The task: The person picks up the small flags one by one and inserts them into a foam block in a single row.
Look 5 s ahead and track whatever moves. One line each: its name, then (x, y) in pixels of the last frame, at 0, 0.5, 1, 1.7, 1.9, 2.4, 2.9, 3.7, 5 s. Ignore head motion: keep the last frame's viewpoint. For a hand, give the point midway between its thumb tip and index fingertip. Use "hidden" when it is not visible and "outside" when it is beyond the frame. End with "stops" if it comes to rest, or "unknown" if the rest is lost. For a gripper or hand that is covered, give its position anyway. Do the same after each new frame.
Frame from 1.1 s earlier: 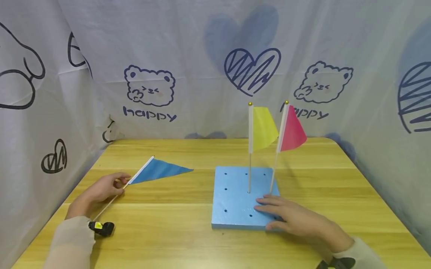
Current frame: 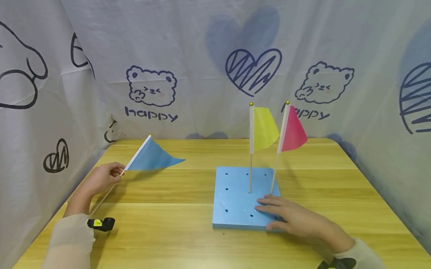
small blue triangular flag: (139, 161) (141, 150) (148, 141) (166, 134) (172, 132) (185, 126) (201, 123) (220, 128) (226, 132)
left hand: (127, 170) (134, 162) (144, 157) (163, 149) (168, 148) (181, 144) (197, 141) (218, 145) (223, 150)

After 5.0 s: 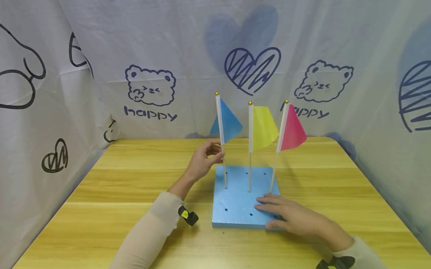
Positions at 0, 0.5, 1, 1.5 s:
small blue triangular flag: (226, 132) (228, 138) (229, 138) (232, 141)
left hand: (222, 149) (223, 156) (224, 156) (226, 158)

